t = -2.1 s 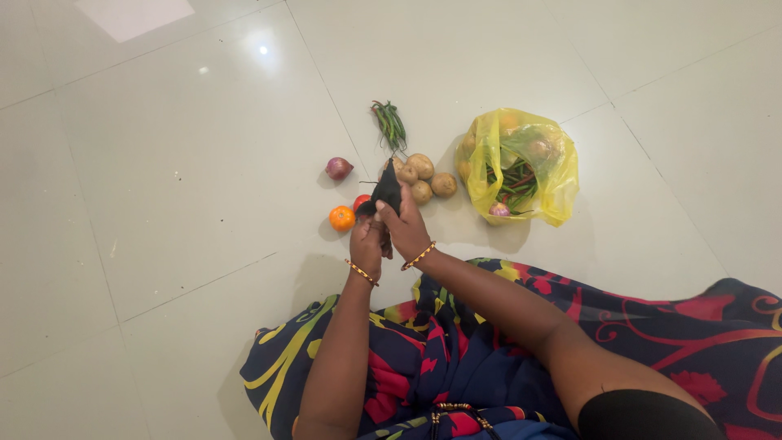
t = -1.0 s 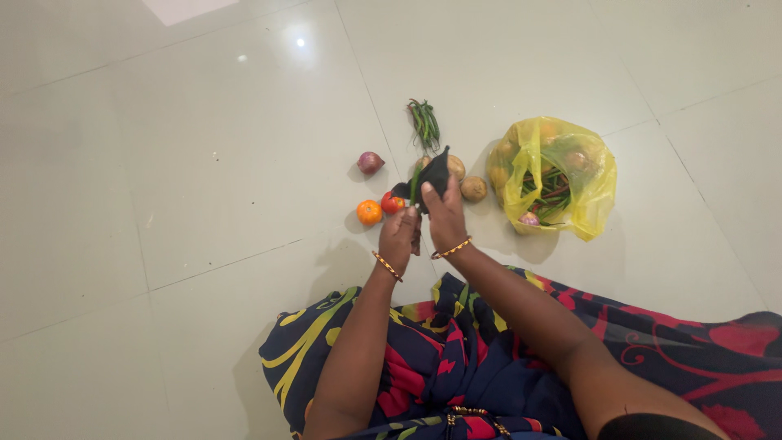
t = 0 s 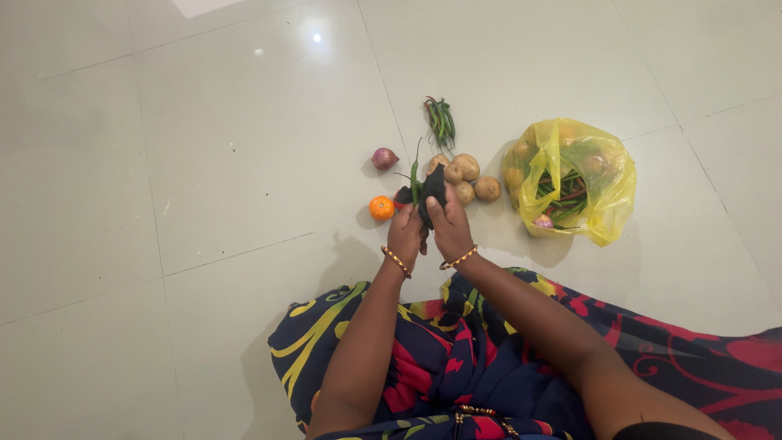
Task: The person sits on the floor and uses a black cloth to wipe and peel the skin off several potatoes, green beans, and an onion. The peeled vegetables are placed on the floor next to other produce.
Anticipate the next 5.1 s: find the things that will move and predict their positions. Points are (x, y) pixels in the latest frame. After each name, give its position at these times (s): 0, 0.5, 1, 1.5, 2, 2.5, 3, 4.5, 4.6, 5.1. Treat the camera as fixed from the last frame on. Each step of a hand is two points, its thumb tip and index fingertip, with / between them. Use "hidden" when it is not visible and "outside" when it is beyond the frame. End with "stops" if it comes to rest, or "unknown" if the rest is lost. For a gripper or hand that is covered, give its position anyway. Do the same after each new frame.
black cloth: (433, 188) (439, 182) (428, 185) (432, 175) (431, 182) (446, 166) (433, 174) (430, 189) stops
small bunch of green chillies: (414, 182) (417, 189) (420, 196) (423, 203) (424, 183) (434, 196) (424, 197) stops
left hand: (420, 204)/(430, 212) (431, 216)/(436, 228) (422, 215)/(430, 223) (425, 210)/(432, 225) (425, 212)/(434, 225) (434, 215)/(440, 228) (428, 210)/(437, 225) (423, 216)/(432, 218) (425, 218)/(432, 221) (423, 212)/(432, 223)
right hand: (431, 199)/(430, 178) (428, 191)/(440, 161) (421, 193)/(429, 174) (424, 180)/(433, 161) (423, 189)/(429, 169) (437, 173)/(440, 155) (428, 181)/(426, 167) (418, 201)/(418, 183) stops

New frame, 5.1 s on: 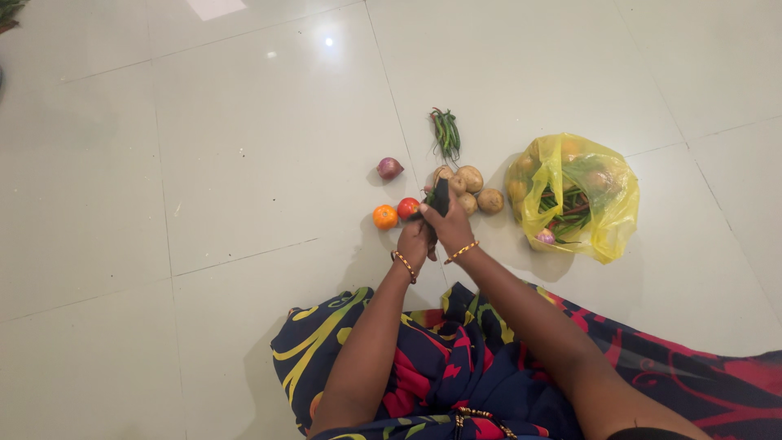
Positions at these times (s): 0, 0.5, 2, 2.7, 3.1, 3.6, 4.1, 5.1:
black cloth: (440, 196) (454, 188) (455, 181) (458, 179) (448, 196) (458, 181) (449, 197) (454, 187)
small bunch of green chillies: (429, 199) (439, 215) (439, 208) (440, 208) (438, 197) (440, 208) (439, 198) (439, 213)
right hand: (423, 207)/(428, 188) (438, 193)/(445, 177) (441, 185)/(452, 165) (446, 182)/(456, 163) (434, 200)/(445, 182) (444, 183)/(455, 163) (434, 201)/(445, 182) (442, 191)/(451, 172)

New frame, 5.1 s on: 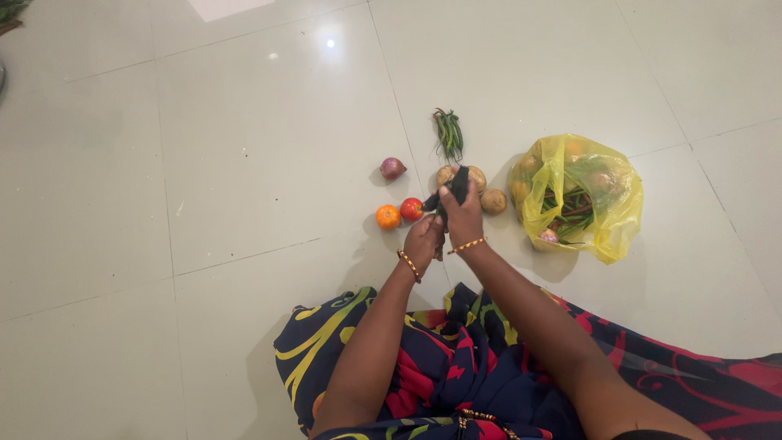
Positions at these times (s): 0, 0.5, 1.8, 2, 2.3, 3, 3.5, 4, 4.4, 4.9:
small bunch of green chillies: (441, 211) (445, 193) (443, 210) (446, 205) (448, 193) (447, 205) (445, 204) (450, 194) (445, 201) (447, 194)
right hand: (444, 189)/(454, 171) (442, 194)/(450, 179) (446, 188)/(456, 170) (456, 177)/(467, 159) (444, 195)/(451, 182) (454, 186)/(463, 171) (453, 181)/(465, 165) (444, 196)/(452, 182) (454, 176)/(467, 157) (442, 194)/(450, 180)

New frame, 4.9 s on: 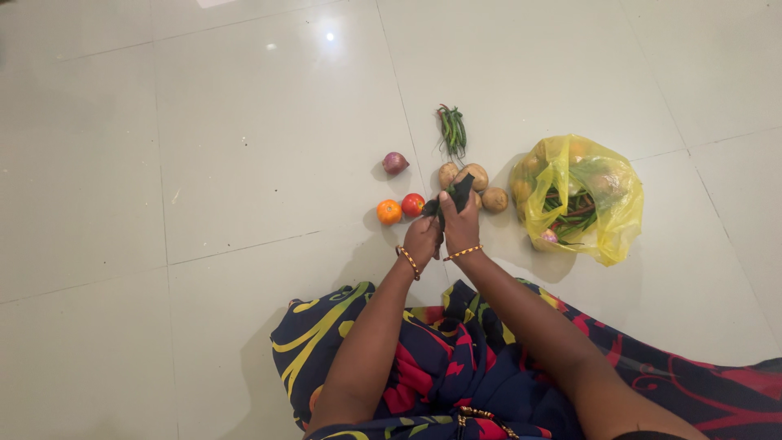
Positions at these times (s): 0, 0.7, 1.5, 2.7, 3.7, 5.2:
black cloth: (459, 193) (460, 194) (460, 192) (470, 186) (454, 209) (476, 106)
small bunch of green chillies: (448, 194) (450, 194) (449, 193) (445, 194) (443, 204) (466, 89)
left hand: (439, 217)/(446, 229) (440, 217)/(446, 230) (439, 215)/(444, 229) (441, 213)/(444, 229) (441, 216)/(441, 233) (366, 167)/(392, 168)
right hand: (444, 193)/(452, 180) (444, 195)/(451, 185) (446, 193)/(452, 182) (458, 185)/(465, 173) (459, 208)/(442, 196) (468, 112)/(481, 117)

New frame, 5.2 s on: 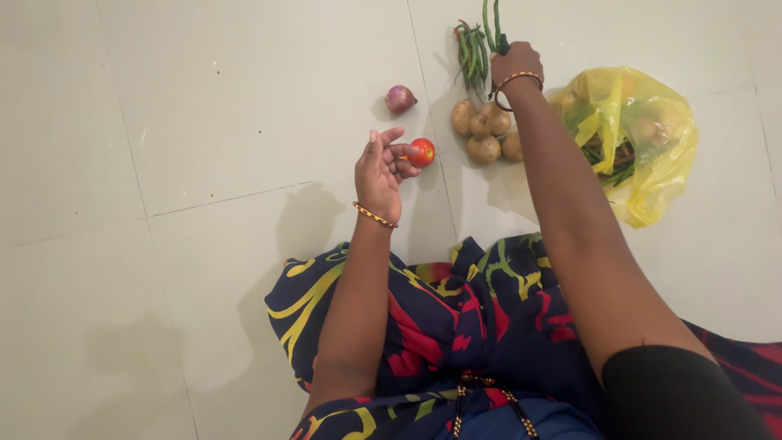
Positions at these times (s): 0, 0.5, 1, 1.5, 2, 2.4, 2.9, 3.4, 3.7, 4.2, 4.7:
black cloth: (502, 46) (519, 47) (624, 169) (595, 164) (561, 158) (526, 152) (482, 146) (453, 154) (444, 155) (448, 147) (493, 131)
small bunch of green chillies: (491, 24) (487, 59) stops
pale pink onion: (587, 220) (587, 220) (587, 220) (526, 207) (470, 196) (429, 187) (443, 174) (452, 175) (445, 170) stops
left hand: (370, 133)/(401, 132) (381, 137)/(408, 138) (393, 139)/(416, 140) (396, 142)/(417, 144) (403, 145)/(419, 146) (410, 147)/(434, 157) (450, 175)/(447, 148) (464, 190)/(450, 156) (456, 180)/(445, 147) (439, 171)/(441, 143) (431, 166)/(441, 140)
right hand: (492, 55)/(506, 61) (504, 60)/(516, 43) (630, 190)/(635, 183) (563, 190)/(580, 183) (591, 187)/(618, 161) (500, 163)/(520, 122) (482, 165)/(489, 124) (469, 169)/(465, 153) (468, 177)/(454, 160) (467, 170)/(461, 144) (508, 150)/(513, 103)

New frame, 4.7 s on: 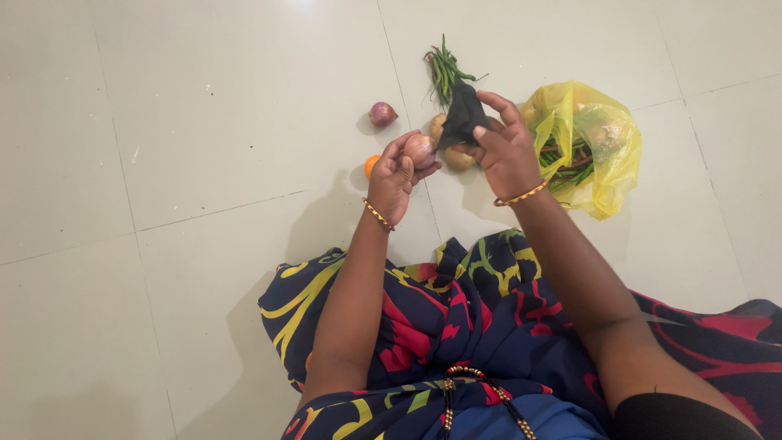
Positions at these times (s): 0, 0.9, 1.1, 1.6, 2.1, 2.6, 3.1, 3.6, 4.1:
black cloth: (463, 119) (421, 145) (434, 140) (419, 145) (420, 148) (435, 145) (424, 141) (431, 140) (436, 145)
pale pink onion: (419, 150) (429, 160) (431, 162) (432, 162) (432, 161) (432, 161) (429, 159) (426, 157) (424, 154)
left hand: (410, 153)/(417, 132) (424, 166)/(420, 138) (432, 171)/(426, 140) (426, 170)/(420, 140) (429, 172)/(420, 140) (434, 178)/(423, 140) (425, 164)/(421, 142) (433, 174)/(421, 141) (432, 169)/(418, 141)
right hand: (477, 135)/(479, 95) (440, 170)/(424, 145) (448, 159)/(438, 134) (430, 166)/(423, 148) (435, 168)/(427, 150) (450, 154)/(444, 140) (439, 163)/(431, 147) (446, 158)/(442, 138) (448, 159)/(445, 139)

